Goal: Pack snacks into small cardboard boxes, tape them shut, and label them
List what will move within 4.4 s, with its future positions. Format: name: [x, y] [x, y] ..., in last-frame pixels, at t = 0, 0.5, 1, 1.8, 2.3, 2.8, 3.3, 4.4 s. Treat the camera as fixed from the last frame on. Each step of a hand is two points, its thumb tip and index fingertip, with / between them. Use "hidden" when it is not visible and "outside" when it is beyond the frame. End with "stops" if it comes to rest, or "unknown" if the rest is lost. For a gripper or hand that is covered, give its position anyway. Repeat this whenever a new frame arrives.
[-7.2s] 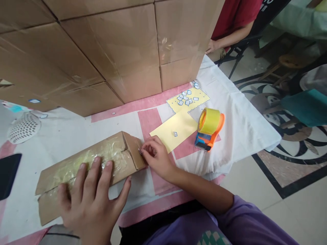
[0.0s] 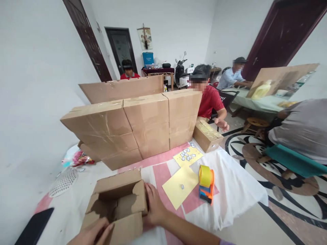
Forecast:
pink and white soft pack: [73, 157] [73, 157] [73, 157] [73, 157] [75, 151] [60, 157] [25, 202] [117, 196]
right hand: [137, 226]/[143, 184] [136, 228]/[143, 184] [136, 225]/[144, 184] [138, 212]/[147, 183] unknown

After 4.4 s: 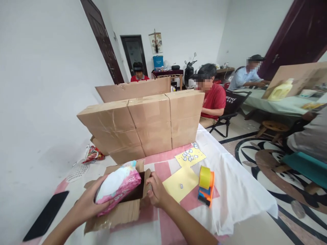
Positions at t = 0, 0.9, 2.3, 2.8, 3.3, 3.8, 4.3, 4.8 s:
small cardboard box with printed flaps: [119, 197] [121, 190] [121, 190] [127, 192] [134, 190] [135, 195] [135, 194] [132, 197]
pink and white soft pack: [119, 186] [130, 191] [129, 192] [129, 192] hidden hidden hidden hidden
left hand: [110, 196]/[110, 175] [120, 193]/[127, 184] [108, 212]/[81, 193] unknown
right hand: [148, 192]/[144, 186] [151, 191]/[148, 186] [145, 198]/[139, 189] [154, 192]/[148, 181] [155, 188]/[153, 167] [155, 189]/[150, 175] [212, 177]/[218, 175] [202, 182]/[199, 176]

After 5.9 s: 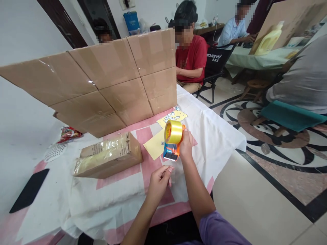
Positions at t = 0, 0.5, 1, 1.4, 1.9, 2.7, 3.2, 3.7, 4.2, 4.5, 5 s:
orange and blue tape dispenser with yellow tape: [173, 140] [169, 146] [176, 143] [181, 141] [183, 140] stops
strip of clear tape: [169, 167] [165, 170] hidden hidden hidden hidden [135, 172] [144, 147] [127, 164] [119, 155] [122, 147]
left hand: [172, 168]/[174, 170] [168, 168]/[168, 167] [124, 178]/[126, 169] [129, 178]/[132, 171] [135, 177]/[138, 175] [136, 177]/[139, 175] [133, 174]/[134, 164] [119, 172]/[114, 163] [122, 169]/[118, 160] [106, 152]/[105, 151] [110, 143]/[108, 143]

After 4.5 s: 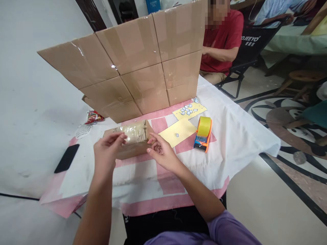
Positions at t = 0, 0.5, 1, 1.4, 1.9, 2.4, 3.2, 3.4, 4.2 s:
strip of clear tape: [137, 140] [140, 134] hidden hidden hidden hidden hidden hidden hidden
small white and blue label sticker: [177, 135] [177, 135] [175, 134] [174, 134] [173, 133] [158, 143] [151, 143] stops
left hand: [126, 136]/[125, 135] [129, 128]/[127, 128] [132, 136]/[132, 133] [134, 145]/[135, 136] [134, 147]/[135, 137] [130, 151]/[133, 141] stops
right hand: [148, 150]/[147, 136] [153, 144]/[154, 133] [176, 135]/[173, 130] [181, 136]/[174, 134] [173, 134]/[171, 134] [158, 143]/[158, 144] [153, 142]/[154, 142] [152, 145]/[149, 144] [151, 147]/[146, 141]

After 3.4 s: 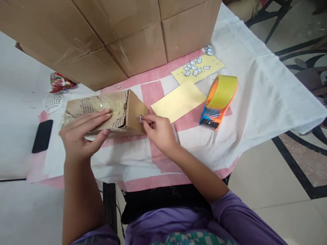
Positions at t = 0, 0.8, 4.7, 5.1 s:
small cardboard box with printed flaps: [105, 114] [100, 117] [254, 4] [254, 4]
red snack packet: [61, 83] [61, 83] [53, 75] [55, 86]
left hand: [110, 127]/[110, 115] [109, 128]/[109, 115] [52, 77]/[44, 78] unknown
right hand: [143, 121]/[138, 120] [140, 124]/[133, 117] [124, 128]/[128, 93] [125, 131]/[129, 93]

